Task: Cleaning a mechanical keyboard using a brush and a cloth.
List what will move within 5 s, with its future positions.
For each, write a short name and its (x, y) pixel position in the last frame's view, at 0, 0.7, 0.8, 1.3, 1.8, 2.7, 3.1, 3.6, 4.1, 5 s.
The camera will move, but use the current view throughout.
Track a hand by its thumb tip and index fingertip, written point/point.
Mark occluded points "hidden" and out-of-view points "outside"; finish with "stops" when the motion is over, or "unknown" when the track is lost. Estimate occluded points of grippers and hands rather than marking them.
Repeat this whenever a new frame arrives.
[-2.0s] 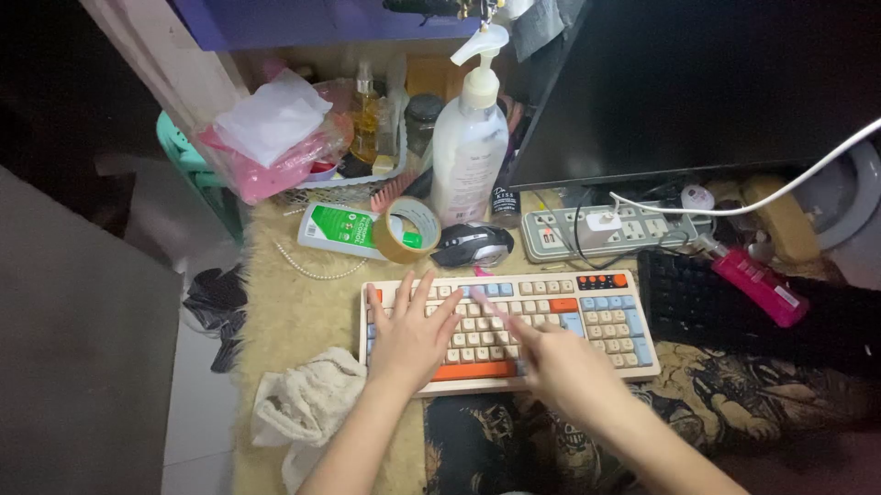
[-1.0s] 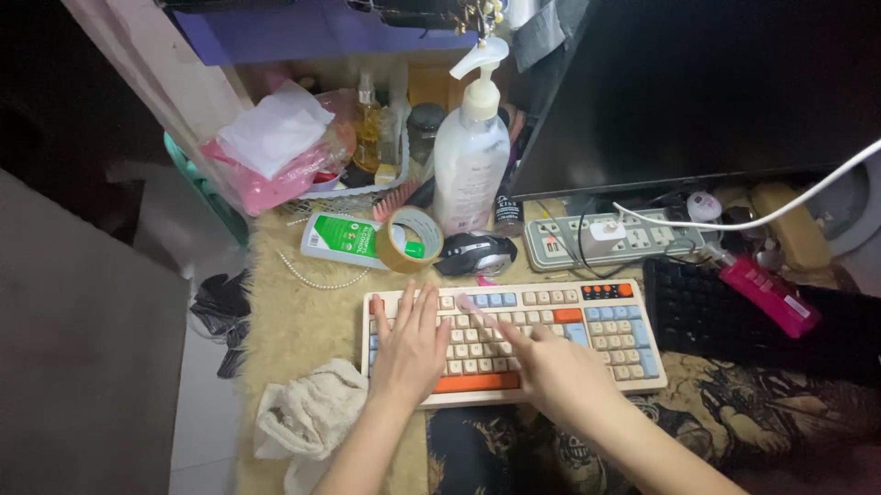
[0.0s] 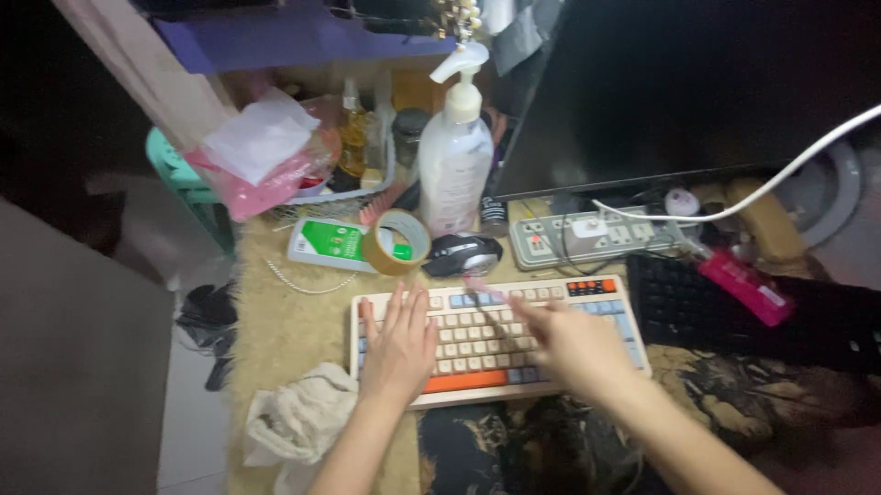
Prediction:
pink toothbrush: (507, 300) (497, 325) (503, 320) (506, 325) (499, 322) (501, 317) (513, 329) (505, 316) (514, 328) (536, 334)
left hand: (434, 325)/(421, 290) (444, 327)/(448, 298) stops
right hand: (531, 348)/(507, 293) (515, 363)/(499, 316) (521, 370)/(505, 317) (525, 354)/(508, 322) (521, 362)/(504, 319) (516, 356)/(506, 318) (533, 376)/(519, 329) (522, 358)/(509, 313) (532, 394)/(520, 320) (554, 372)/(540, 331)

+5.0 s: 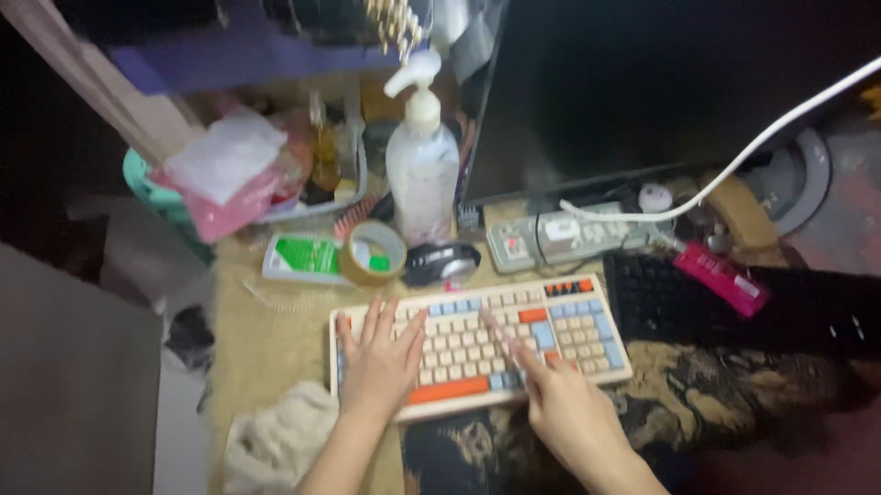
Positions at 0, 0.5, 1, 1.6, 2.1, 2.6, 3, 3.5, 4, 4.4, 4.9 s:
pink toothbrush: (512, 345) (511, 337) (513, 334) (510, 319) (524, 315) (533, 314) (546, 331) (539, 330) (542, 338) (557, 334) (559, 336)
right hand: (532, 383)/(516, 342) (531, 374)/(515, 334) (556, 375)/(521, 329) (568, 332)/(521, 313) (588, 342)/(527, 304) (589, 343)/(539, 309) (584, 378)/(545, 323) (553, 370)/(543, 325) (555, 373)/(547, 325) (575, 364)/(561, 332) (577, 373)/(560, 329)

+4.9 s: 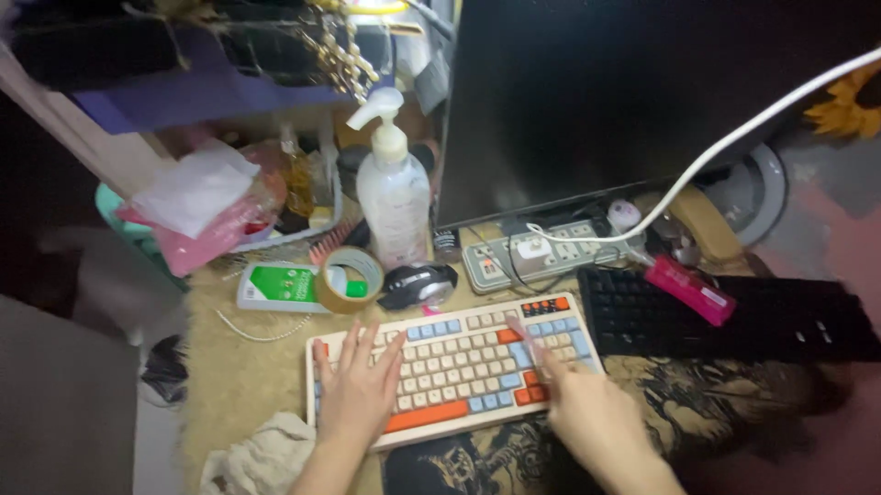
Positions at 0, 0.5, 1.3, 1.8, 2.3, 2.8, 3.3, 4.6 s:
pink toothbrush: (537, 352) (543, 353) (538, 352) (562, 327) (545, 323) (536, 320) (556, 319) (529, 333)
left hand: (398, 364)/(401, 332) (395, 363)/(397, 331) (397, 362)/(400, 330) (397, 363)/(400, 331) (398, 361)/(402, 329) (398, 360)/(403, 330) (399, 361)/(402, 330) (473, 354)/(465, 321)
right hand: (555, 388)/(538, 344) (559, 387)/(546, 352) (559, 389)/(548, 356) (624, 350)/(570, 318) (591, 341)/(547, 315) (582, 324)/(543, 318) (617, 328)/(558, 309) (542, 386)/(534, 328)

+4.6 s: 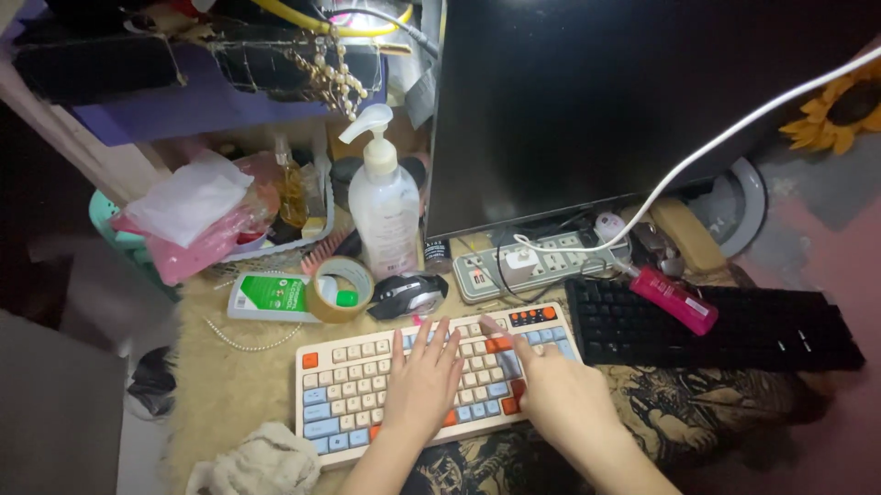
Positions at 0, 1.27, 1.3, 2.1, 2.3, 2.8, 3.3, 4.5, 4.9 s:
pink toothbrush: (516, 344) (458, 406) (451, 404) (349, 372) (398, 363) (389, 369) (433, 350) stops
left hand: (461, 364)/(454, 332) (370, 337)/(380, 340) (353, 338)/(363, 337) (314, 395)/(282, 367) (320, 404)/(282, 384) (272, 400)/(267, 386) (313, 381)/(307, 362) (325, 385)/(321, 358) (325, 388)/(321, 359)
right hand: (528, 395)/(521, 339) (476, 411)/(450, 397) (470, 409)/(440, 387) (376, 394)/(349, 367) (440, 387)/(398, 357) (443, 390)/(389, 359) (482, 381)/(432, 342) (473, 390)/(433, 344) (463, 392)/(437, 355)

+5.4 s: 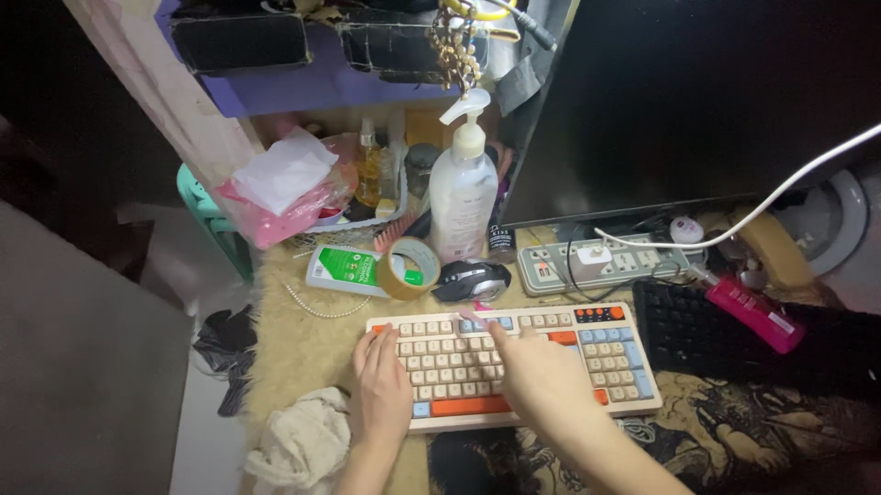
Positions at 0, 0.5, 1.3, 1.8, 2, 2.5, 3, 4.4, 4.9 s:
pink toothbrush: (493, 329) (495, 338) (493, 346) (527, 349) (528, 336) (549, 349) (542, 365) (421, 368) (457, 370)
left hand: (394, 363)/(392, 334) (395, 363)/(393, 334) (419, 357)/(429, 330) (425, 369)/(446, 339) (426, 349)/(441, 323) (452, 341)/(453, 324) (477, 323)/(480, 318) (342, 354)/(338, 340) (374, 361)/(366, 347)
right hand: (516, 365)/(494, 328) (495, 394)/(505, 360) (520, 378)/(502, 342) (559, 382)/(527, 337) (560, 367)/(530, 333) (585, 381)/(547, 334) (562, 388)/(538, 363) (468, 393)/(423, 357) (500, 388)/(460, 360)

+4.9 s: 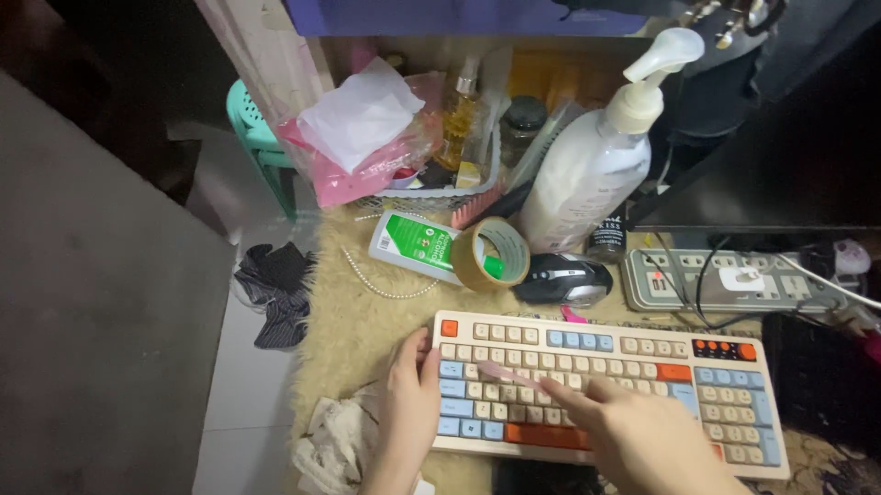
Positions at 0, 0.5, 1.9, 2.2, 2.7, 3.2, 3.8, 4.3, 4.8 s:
pink toothbrush: (538, 386) (516, 376) outside outside outside outside (623, 442) (593, 412) (602, 405)
cream keyboard with blue and orange keys: (603, 389) (603, 389) (634, 371) (659, 395) (618, 401) (615, 390) (585, 370) stops
left hand: (436, 352)/(427, 332) (433, 342)/(428, 327) (414, 285)/(438, 302) (423, 349)/(451, 319) (406, 371)/(437, 348) (386, 273)/(426, 297) (418, 283)/(436, 293) (411, 278)/(426, 301) (415, 283)/(433, 301)
right hand: (592, 423)/(542, 375) (549, 453)/(522, 371) outside/(836, 397) outside/(871, 400) (853, 449)/(818, 423) (873, 413)/(838, 391) (630, 491)/(653, 431) (596, 485)/(596, 403) (613, 482)/(609, 405)

